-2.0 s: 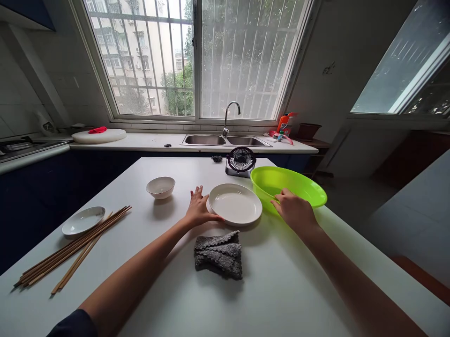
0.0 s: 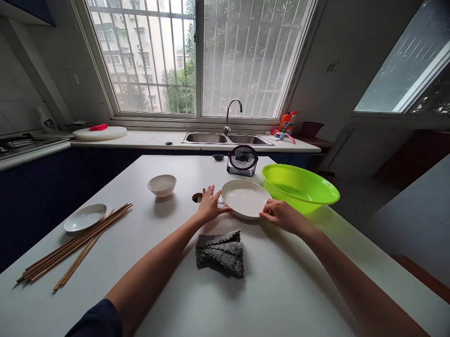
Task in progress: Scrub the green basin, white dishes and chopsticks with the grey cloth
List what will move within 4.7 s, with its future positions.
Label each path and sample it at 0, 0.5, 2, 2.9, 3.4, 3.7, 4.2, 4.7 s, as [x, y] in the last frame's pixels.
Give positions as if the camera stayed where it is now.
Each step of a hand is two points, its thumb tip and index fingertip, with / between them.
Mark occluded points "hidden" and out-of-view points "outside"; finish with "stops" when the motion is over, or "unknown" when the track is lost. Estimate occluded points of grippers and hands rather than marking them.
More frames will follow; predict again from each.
bunch of wooden chopsticks: [77, 244] [77, 244] [77, 244] [73, 241] [92, 239] [105, 231] stops
small white bowl: [162, 185] [162, 185] [162, 185] [162, 185] [161, 184] [160, 187] [152, 192] [152, 194]
left hand: [233, 210]/[221, 191] [231, 207]/[222, 190] [99, 206]/[99, 206] [86, 245]/[79, 238] [108, 238]/[106, 230] [121, 226]/[118, 216] [104, 206]/[104, 209] [74, 216]/[71, 219]
right hand: [261, 212]/[265, 220] [261, 213]/[263, 220] [175, 219]/[173, 221] [111, 235]/[106, 231] [154, 201]/[150, 197] [152, 204]/[156, 199] [139, 203]/[139, 209] [99, 222]/[94, 225]

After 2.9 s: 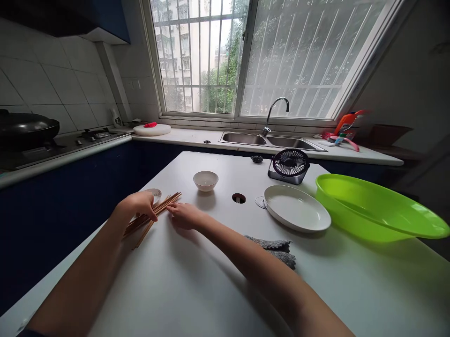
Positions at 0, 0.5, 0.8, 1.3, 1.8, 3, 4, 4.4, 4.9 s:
bunch of wooden chopsticks: [150, 215] [160, 217] [169, 213] stops
small shallow white dish: [150, 196] [150, 196] [150, 196] [149, 197] [148, 198] [161, 191] [219, 201] [229, 216] [231, 222]
left hand: [155, 221]/[150, 214] [168, 219]/[166, 212] [177, 211]/[173, 202] [166, 191]/[165, 194] [144, 196]/[142, 198] [158, 191]/[155, 190] [221, 213]/[212, 196] [232, 230]/[222, 210] [231, 234]/[222, 216]
right hand: [172, 217]/[167, 212] [204, 194]/[200, 190] [201, 197]/[205, 193] [195, 194]/[194, 199] [163, 205]/[159, 206] [172, 196]/[170, 200] [236, 213]/[231, 216] [250, 229]/[245, 236] [250, 233]/[243, 239]

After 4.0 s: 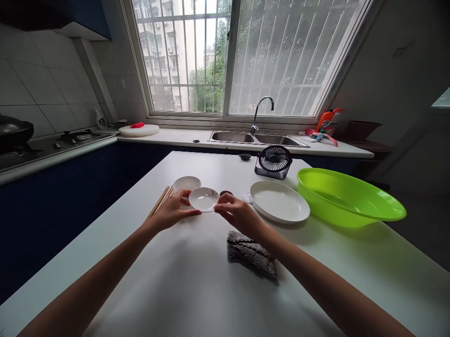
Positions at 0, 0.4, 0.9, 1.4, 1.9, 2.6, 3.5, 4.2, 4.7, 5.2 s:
small shallow white dish: [204, 198] [216, 213] [218, 218] [219, 218] [221, 219] [220, 220] [227, 222] [230, 223] [228, 220] [227, 218]
grey cloth: [251, 254] [251, 254] [251, 254] [251, 248] [252, 242] [232, 224] [234, 223] [239, 221] [239, 223] [235, 224]
left hand: [202, 210]/[196, 195] [215, 226]/[206, 208] [214, 231]/[207, 213] [220, 238]/[209, 205] [225, 238]/[214, 203] [226, 239]/[216, 200] [228, 238]/[222, 204] [226, 220]/[230, 214] [223, 218]/[224, 211] [221, 216]/[224, 213]
right hand: [217, 209]/[213, 212] [232, 224]/[228, 231] [232, 227]/[226, 234] [235, 248]/[226, 234] [241, 248]/[228, 236] [229, 228]/[221, 219] [230, 226]/[224, 221] [233, 219]/[227, 211] [230, 224]/[223, 216] [232, 235]/[226, 233]

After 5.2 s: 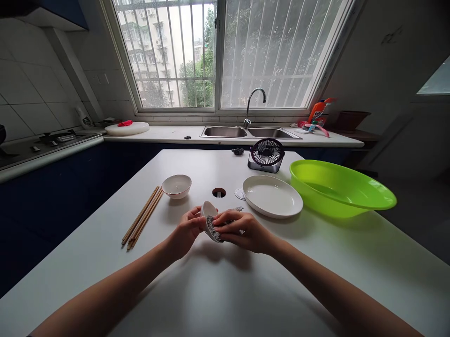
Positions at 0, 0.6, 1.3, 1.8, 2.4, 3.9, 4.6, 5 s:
small shallow white dish: [212, 220] [221, 231] [211, 220] [216, 207] [221, 201] [212, 209] [211, 209] [212, 213]
grey cloth: [219, 227] [222, 219] [229, 226] [239, 222] [242, 222] [239, 234] [238, 234] [239, 216]
left hand: [208, 218]/[211, 213] [214, 219]/[218, 219] [205, 203]/[213, 214] [200, 195]/[211, 207] [205, 208]/[209, 204] [218, 227]/[202, 193] [215, 228]/[202, 194] [218, 234]/[204, 201]
right hand: [220, 238]/[212, 236] [218, 221]/[213, 218] [218, 236]/[211, 217] [225, 212]/[222, 204] [236, 197]/[233, 197] [227, 208]/[227, 213] [226, 209]/[225, 214] [234, 200]/[231, 198]

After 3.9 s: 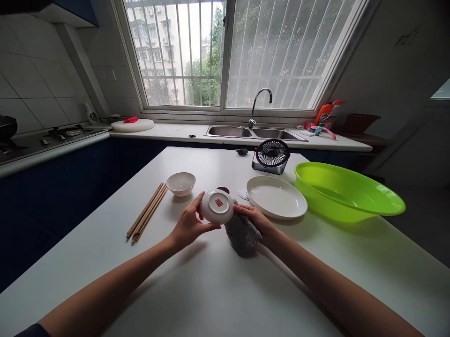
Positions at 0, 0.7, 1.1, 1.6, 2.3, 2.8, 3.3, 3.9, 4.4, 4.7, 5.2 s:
small shallow white dish: [217, 207] [216, 207] [217, 211] [218, 216] [220, 223] [222, 222] [222, 218] [219, 215] [214, 209] stops
grey cloth: [243, 232] [243, 232] [243, 215] [236, 215] [225, 213] stops
left hand: [222, 225]/[207, 191] [220, 226]/[207, 192] [222, 232]/[209, 199] [223, 240]/[213, 204] [224, 248]/[218, 205] [225, 249]/[220, 204] [226, 239]/[218, 204] [221, 221]/[213, 205] [212, 207]/[210, 204] [206, 201]/[217, 202] [201, 197]/[218, 201]
right hand: [232, 206]/[231, 211] [231, 207]/[230, 212] [239, 198]/[236, 197] [233, 205]/[226, 196] [229, 218]/[221, 207] [231, 216]/[224, 203] [232, 220]/[225, 209] [230, 224]/[222, 214] [229, 228]/[221, 221] [231, 230]/[223, 223] [234, 227]/[226, 221]

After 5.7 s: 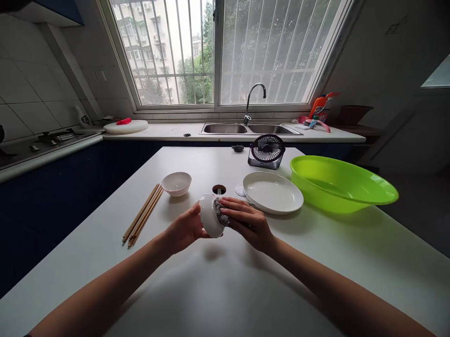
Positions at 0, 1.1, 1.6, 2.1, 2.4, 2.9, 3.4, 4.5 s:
small shallow white dish: [212, 214] [209, 211] [208, 214] [208, 210] [206, 205] [207, 205] [210, 207] [204, 207]
grey cloth: [223, 212] [225, 214] [225, 212] [231, 212] [227, 211] [223, 214] [222, 215] [232, 232]
left hand: [201, 203]/[215, 195] [196, 197]/[207, 188] [196, 199]/[207, 190] [194, 195]/[206, 186] [189, 191]/[202, 183] [195, 194]/[204, 185] [207, 207]/[199, 184] [210, 219]/[202, 186]
right hand: [229, 220]/[221, 211] [228, 220]/[221, 208] [230, 217]/[223, 206] [231, 213]/[226, 194] [229, 217]/[225, 201] [227, 224]/[219, 212] [227, 222]/[218, 210] [224, 216]/[218, 208]

